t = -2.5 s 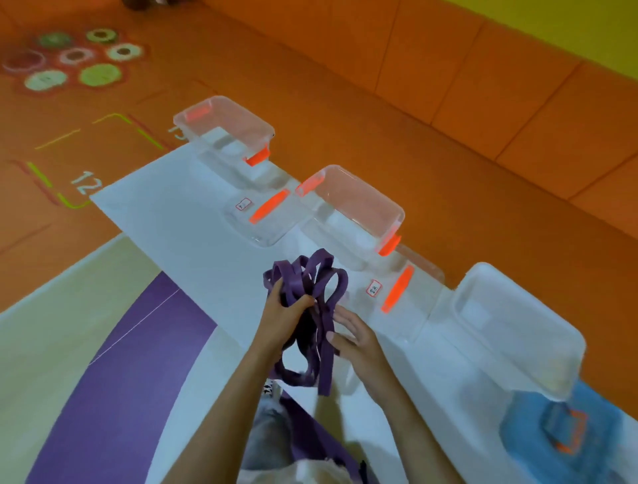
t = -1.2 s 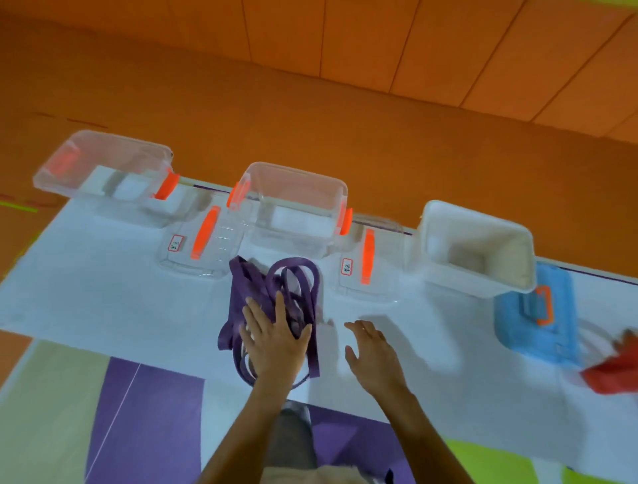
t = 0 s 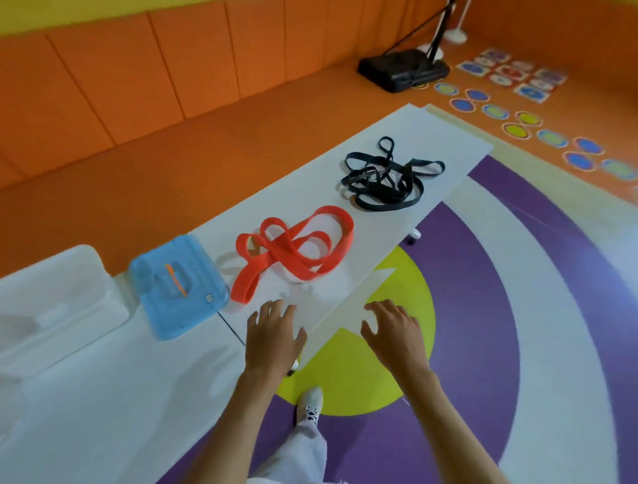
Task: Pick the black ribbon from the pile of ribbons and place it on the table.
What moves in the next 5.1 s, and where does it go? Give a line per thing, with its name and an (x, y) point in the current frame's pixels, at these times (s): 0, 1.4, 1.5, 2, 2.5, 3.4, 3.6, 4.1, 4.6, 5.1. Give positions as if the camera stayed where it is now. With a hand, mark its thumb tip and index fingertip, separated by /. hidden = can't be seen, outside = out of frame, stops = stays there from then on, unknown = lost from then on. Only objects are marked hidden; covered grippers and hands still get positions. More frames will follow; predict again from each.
black ribbon: (387, 180) (387, 180) (387, 180) (383, 179) (380, 171) (377, 178) (374, 178) (378, 180) (384, 175) (410, 148)
left hand: (301, 327)/(292, 306) (410, 202)/(402, 178) (404, 202)/(398, 176) (400, 203)/(398, 195) (392, 182)/(368, 158) (380, 186)/(359, 174) (379, 184)/(359, 174) (372, 187)/(353, 172) (377, 182)/(363, 175) (420, 145)/(399, 129)
right hand: (362, 322)/(365, 307) (432, 188)/(424, 178) (428, 191)/(417, 179) (422, 171)/(402, 163) (402, 158)/(391, 153) (402, 166)/(385, 157) (399, 164)/(384, 155) (403, 172)/(395, 167) (410, 164)/(400, 154) (419, 140)/(412, 124)

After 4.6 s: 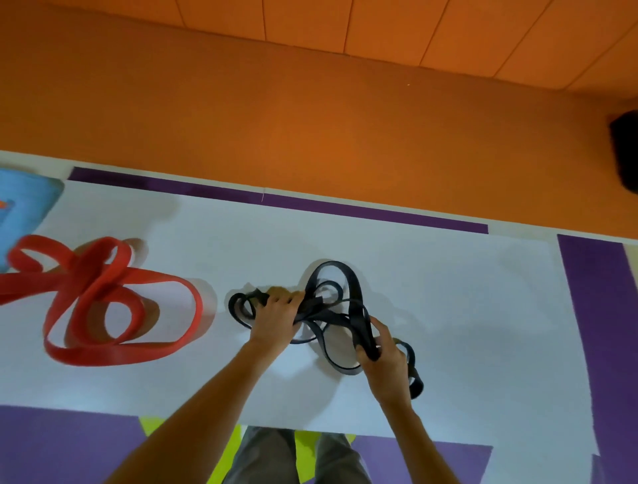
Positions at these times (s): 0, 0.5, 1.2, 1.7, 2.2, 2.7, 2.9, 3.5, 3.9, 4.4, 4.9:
black ribbon: (327, 316) (325, 333) (78, 402) outside outside outside outside outside outside outside outside
left hand: (299, 317)/(300, 288) (326, 365)/(283, 316) outside outside outside outside outside outside outside outside outside
right hand: (359, 347)/(366, 319) (346, 352)/(355, 321) outside outside outside outside outside outside outside outside outside

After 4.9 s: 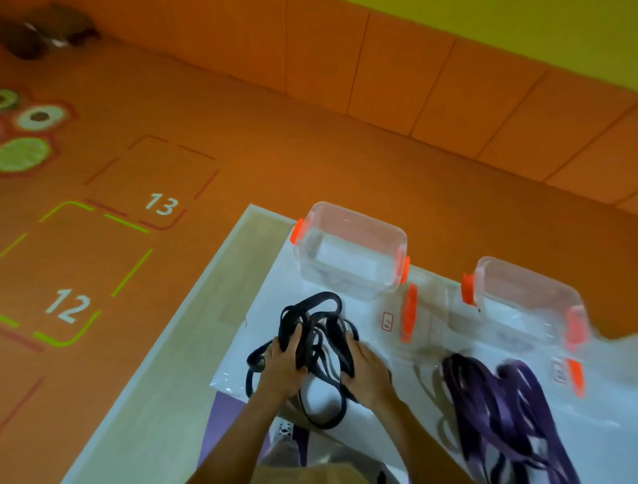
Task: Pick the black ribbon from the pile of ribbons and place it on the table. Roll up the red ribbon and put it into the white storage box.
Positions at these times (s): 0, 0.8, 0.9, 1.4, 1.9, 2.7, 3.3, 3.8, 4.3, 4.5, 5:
black ribbon: (314, 349) (315, 352) (317, 350) (346, 355) stops
left hand: (307, 365)/(297, 323) (332, 370)/(329, 328) (343, 372)/(342, 334) (491, 458)/(497, 415) outside outside outside outside outside outside outside
right hand: (341, 370)/(350, 329) (368, 375)/(386, 342) (378, 383)/(394, 350) outside/(531, 458) outside outside outside outside outside outside outside

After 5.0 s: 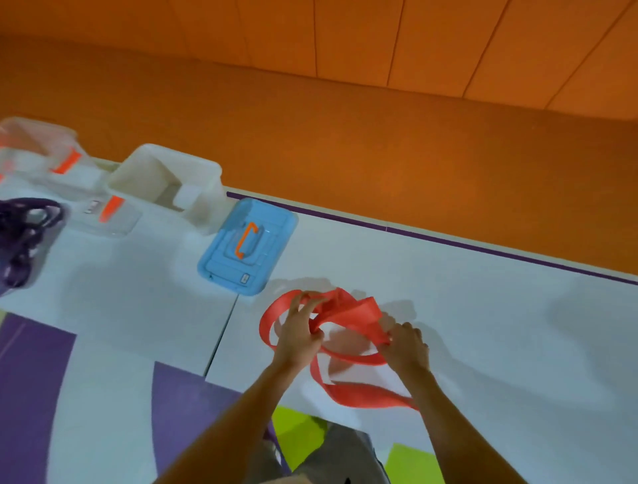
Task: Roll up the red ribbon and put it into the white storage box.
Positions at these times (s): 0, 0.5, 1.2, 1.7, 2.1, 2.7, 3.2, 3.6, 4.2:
red ribbon: (334, 334) (234, 321) (100, 287) (106, 281) (80, 267) (48, 248) (18, 239) (19, 235) outside
left hand: (312, 336)/(330, 298) (201, 332)/(188, 307) (63, 283)/(51, 266) (64, 268)/(64, 265) (61, 259)/(62, 247) (23, 228)/(32, 195) (27, 217)/(20, 186) (12, 229)/outside outside
right hand: (377, 331)/(391, 334) (292, 324)/(289, 307) (127, 280)/(133, 253) (119, 280)/(130, 265) (31, 262)/(83, 232) (54, 234)/(57, 213) outside/(4, 202) (33, 200)/(27, 193) outside

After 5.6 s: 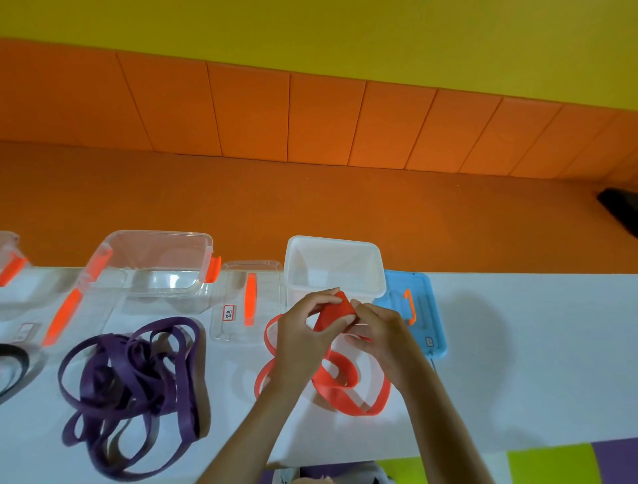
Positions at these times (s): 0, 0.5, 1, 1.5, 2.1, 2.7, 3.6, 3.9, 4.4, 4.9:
red ribbon: (336, 344) (340, 344) (345, 322) (332, 328) (337, 317) (332, 322) (335, 313) (353, 283) (366, 240) (373, 244)
left hand: (348, 312)/(337, 293) (351, 328)/(346, 298) (348, 299)/(337, 276) (340, 297)/(336, 277) (349, 288)/(342, 260) (348, 298)/(346, 265) (344, 309)/(341, 267) (359, 275)/(354, 231) (381, 219)/(369, 191) (391, 219)/(381, 198)
right hand: (349, 315)/(341, 306) (353, 307)/(351, 302) (365, 297)/(357, 277) (356, 299)/(347, 288) (360, 282)/(343, 282) (348, 294)/(344, 277) (347, 311)/(350, 281) (371, 276)/(371, 257) (383, 239)/(388, 194) (398, 223)/(390, 215)

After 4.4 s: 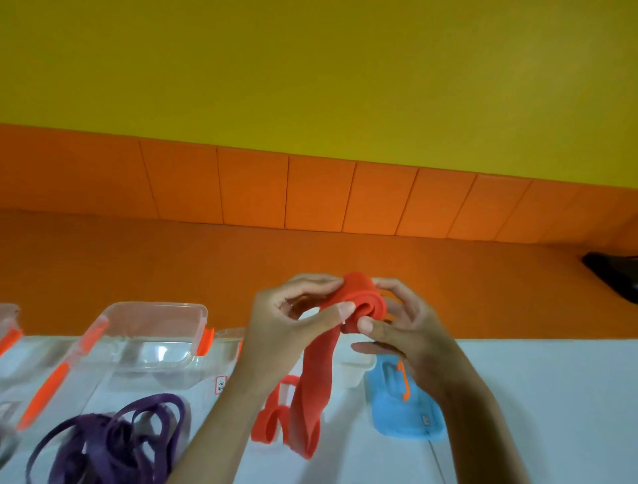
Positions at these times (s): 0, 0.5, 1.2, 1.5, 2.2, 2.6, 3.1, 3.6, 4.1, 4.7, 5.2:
red ribbon: (341, 324) (350, 325) (375, 354) (386, 349) (394, 383) (383, 386) (374, 392) (368, 386) (366, 388) (353, 428) (365, 414)
left hand: (352, 307)/(342, 282) (363, 304)/(356, 284) (390, 338)/(368, 302) (401, 344)/(384, 312) (406, 379)/(391, 343) (389, 387)/(378, 350) (382, 388)/(357, 350) (350, 396)/(356, 370) (366, 391)/(358, 362) (362, 432)/(351, 400) (375, 425)/(363, 379)
right hand: (354, 325)/(359, 283) (370, 306)/(366, 298) (394, 327)/(388, 310) (410, 328)/(401, 313) (419, 364)/(407, 340) (412, 377)/(391, 356) (394, 381)/(382, 354) (385, 363)/(383, 349) (384, 372)/(374, 352) (374, 432)/(368, 396) (390, 423)/(394, 392)

